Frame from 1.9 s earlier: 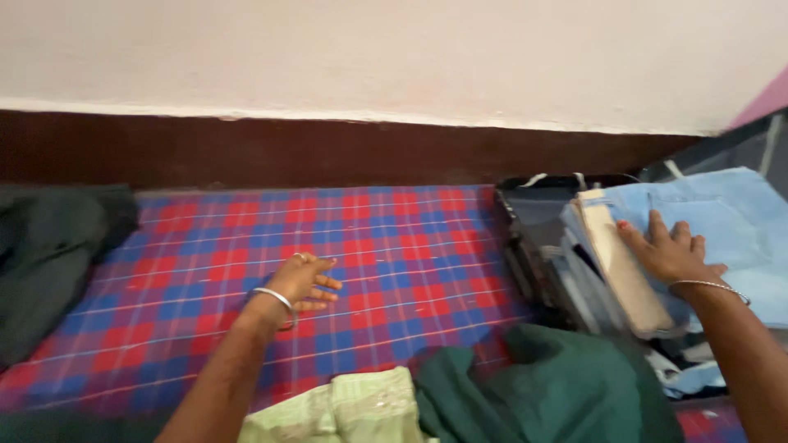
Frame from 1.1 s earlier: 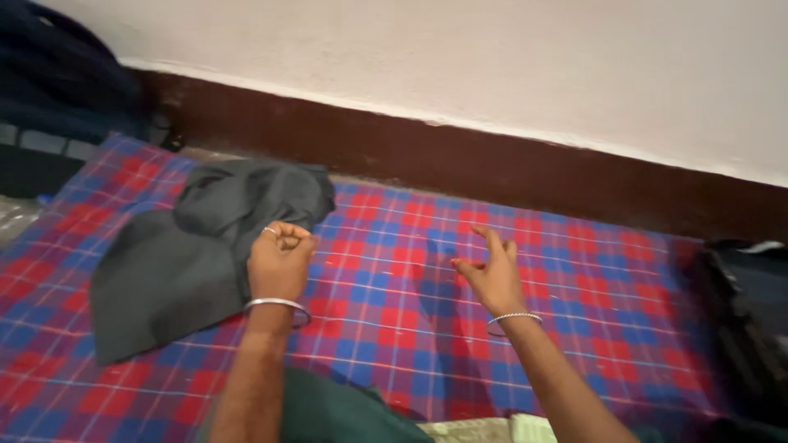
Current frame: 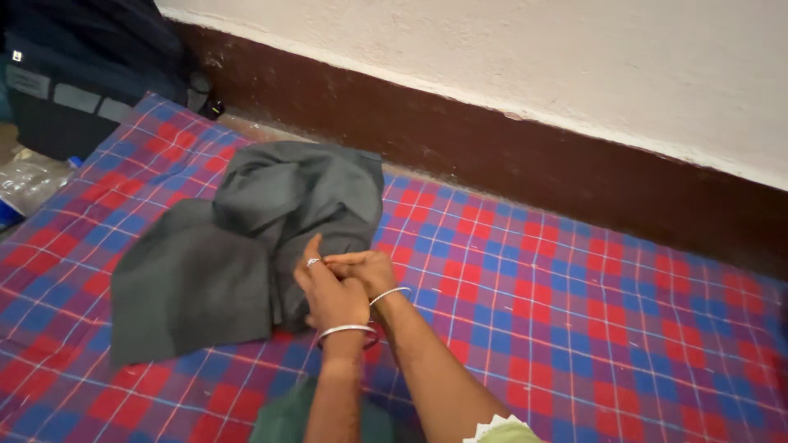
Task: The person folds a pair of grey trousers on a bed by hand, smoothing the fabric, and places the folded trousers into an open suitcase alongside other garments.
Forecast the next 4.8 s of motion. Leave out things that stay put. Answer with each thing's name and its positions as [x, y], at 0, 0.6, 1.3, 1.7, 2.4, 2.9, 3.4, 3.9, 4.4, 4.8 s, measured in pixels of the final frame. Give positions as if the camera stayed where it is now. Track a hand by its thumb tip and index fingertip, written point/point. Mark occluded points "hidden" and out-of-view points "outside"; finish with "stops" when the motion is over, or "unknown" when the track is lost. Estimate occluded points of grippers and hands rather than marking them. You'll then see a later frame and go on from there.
grey trousers: [256, 240] [453, 302] [489, 316] [490, 316] [545, 351] [493, 342] [561, 352] [691, 385] [612, 391] [561, 366]
left hand: [343, 277]/[317, 238] [550, 414]/[534, 307] [618, 380]/[581, 286] [593, 332]/[589, 325] [545, 267]/[552, 261] [455, 261]/[460, 255] [547, 277]/[544, 275] [696, 238]/[646, 209] outside/[719, 296] [663, 254]/[643, 230]
right hand: [335, 268]/[329, 262] [723, 319]/[682, 280] [652, 381]/[638, 320] [625, 373]/[643, 326] [724, 348]/[719, 319] [630, 375]/[642, 360] outside outside [761, 346]/[740, 305] [663, 367]/[681, 307]

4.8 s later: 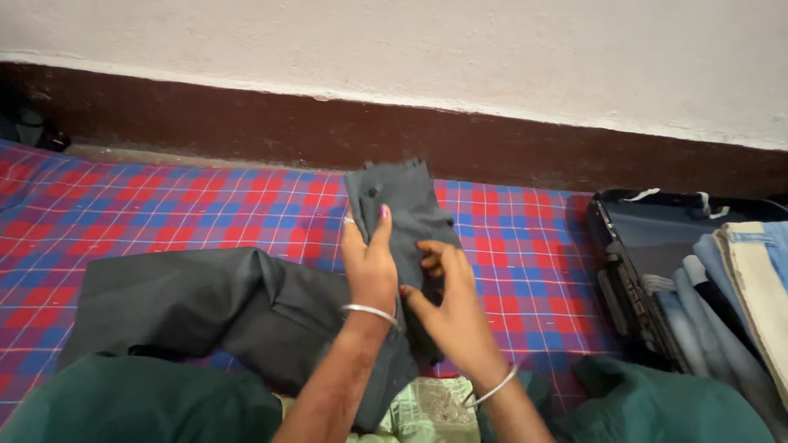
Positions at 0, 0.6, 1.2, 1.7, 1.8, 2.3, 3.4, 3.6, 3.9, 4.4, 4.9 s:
grey trousers: [308, 314] [307, 295] [355, 269] [377, 242] [455, 198] [320, 151] [293, 253] [292, 253] [289, 254] [282, 224] [285, 263]
left hand: [385, 209]/[379, 194] [407, 116]/[400, 101] [415, 51]/[409, 42] outside outside [117, 148]/[145, 99] [268, 252]/[265, 231] [220, 252]/[221, 239] [222, 262]/[209, 248] [198, 229]/[195, 222] [246, 265]/[267, 237]
right hand: [412, 297]/[421, 248] [414, 297]/[445, 255] [422, 275]/[451, 244] [438, 278]/[439, 259] [461, 276]/[462, 258] [530, 226]/[521, 169] [438, 328]/[442, 279] [472, 309]/[465, 270] [522, 286]/[511, 236] [519, 252]/[496, 210] [441, 320]/[413, 306]

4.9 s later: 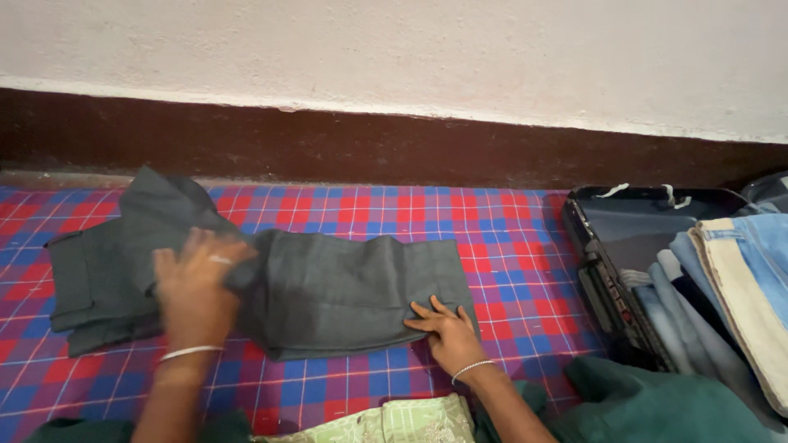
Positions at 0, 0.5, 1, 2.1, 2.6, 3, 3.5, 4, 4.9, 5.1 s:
grey trousers: [265, 289] [257, 287] [259, 288] [251, 301] [252, 296] [250, 295] [252, 296] [256, 299] [250, 311] [248, 312]
left hand: [219, 295]/[243, 263] [315, 354]/[327, 302] [358, 343]/[351, 302] [326, 302]/[297, 264] [338, 345]/[306, 287] [263, 334]/[276, 307] [264, 366]/[255, 351] [348, 336]/[330, 296] [349, 307]/[342, 271] [334, 295]/[312, 258]
right hand: [437, 338]/[406, 324] [456, 312]/[478, 292] [472, 305]/[485, 280] [412, 285]/[437, 253] [425, 308]/[454, 275] [414, 355]/[447, 300] [468, 343]/[451, 299] [386, 375]/[402, 316] [356, 309]/[367, 272] [359, 295]/[371, 258]

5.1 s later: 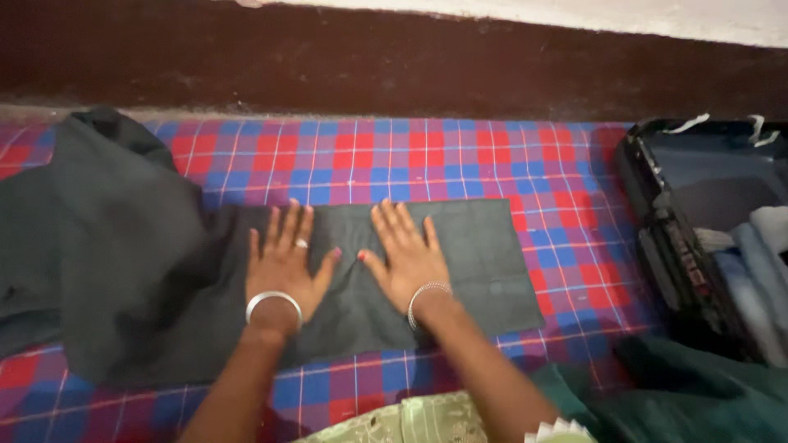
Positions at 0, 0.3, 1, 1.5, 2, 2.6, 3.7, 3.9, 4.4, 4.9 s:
grey trousers: [222, 277] [219, 272] [217, 263] [227, 267] [219, 278] [221, 268] [231, 256] [226, 259] [217, 274] [219, 267]
left hand: [334, 255]/[304, 207] [300, 244]/[264, 200] [310, 280]/[265, 239] [404, 286]/[398, 239] [376, 223]/[348, 179] [318, 237]/[293, 193] [401, 312]/[393, 263] [410, 312]/[403, 263] [336, 265]/[307, 214] [313, 265]/[283, 222]
right hand: [366, 255]/[382, 208] [445, 225]/[478, 186] [473, 261]/[517, 227] [417, 280]/[426, 236] [412, 224]/[432, 181] [474, 223]/[504, 187] [427, 293]/[452, 251] [413, 300]/[420, 252] [431, 264]/[456, 213] [499, 242]/[539, 224]

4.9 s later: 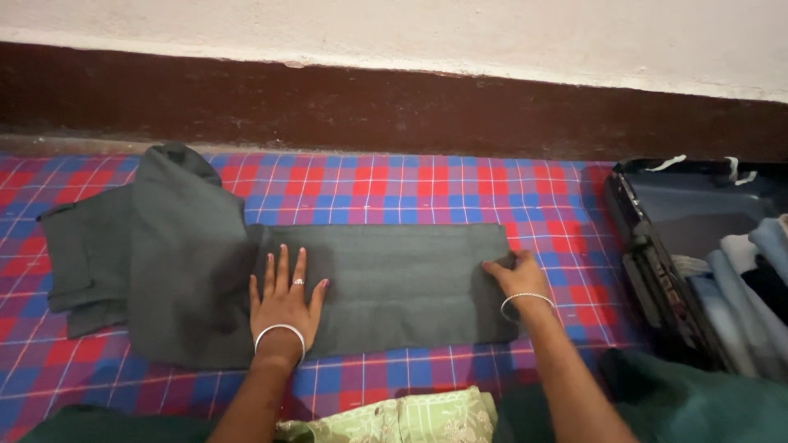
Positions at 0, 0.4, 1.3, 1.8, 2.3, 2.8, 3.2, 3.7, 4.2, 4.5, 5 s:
grey trousers: [246, 283] [257, 275] [306, 261] [306, 261] [304, 266] [305, 263] [304, 265] [303, 265] [310, 260] [310, 261] [293, 256]
left hand: [324, 283]/[300, 247] [343, 287]/[321, 249] [381, 297]/[347, 246] [351, 284]/[314, 243] [344, 284]/[314, 243] [346, 283]/[317, 243] [346, 282]/[316, 242] [345, 286]/[316, 243] [290, 329]/[276, 240] [227, 331]/[196, 230] [115, 292]/[129, 277]
right hand: [483, 265]/[518, 250] [509, 266]/[515, 267] [422, 292]/[450, 248] [406, 292]/[430, 251] [390, 270]/[417, 229] [474, 264]/[510, 233] [403, 297]/[436, 253] [379, 303]/[409, 259] [288, 329]/[334, 274] [252, 347]/[292, 279] [310, 313]/[293, 272]

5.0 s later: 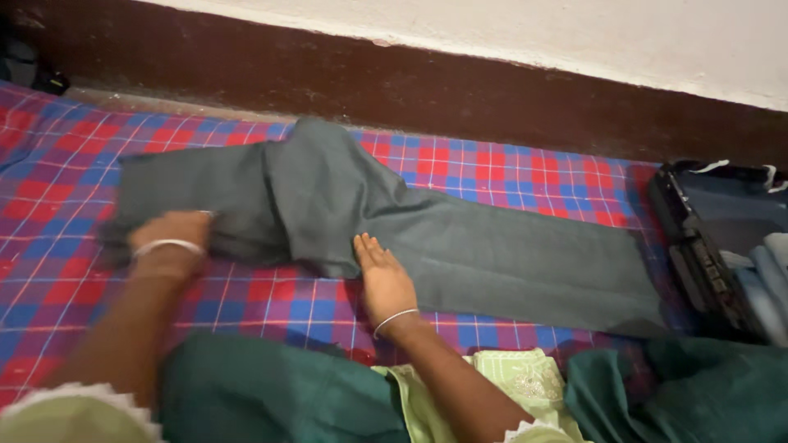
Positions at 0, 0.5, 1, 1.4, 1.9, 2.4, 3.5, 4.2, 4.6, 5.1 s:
grey trousers: [357, 221] [308, 228] [309, 242] [316, 243] [324, 244] [331, 248] [342, 247] [343, 242] [339, 245] [333, 246]
left hand: [192, 239]/[202, 227] [188, 216]/[168, 203] [323, 235]/[273, 208] [321, 235]/[273, 208] [317, 238]/[272, 211] [424, 279]/[397, 227] [424, 284]/[400, 231] [327, 232]/[276, 209] [297, 234]/[226, 231] [393, 253]/[377, 213]
right hand: [373, 276]/[359, 236] [295, 310]/[315, 252] [402, 282]/[405, 245] [508, 270]/[524, 239] [558, 270]/[582, 244] [546, 254]/[575, 227] [558, 249]/[595, 226] [460, 257]/[494, 225] stops

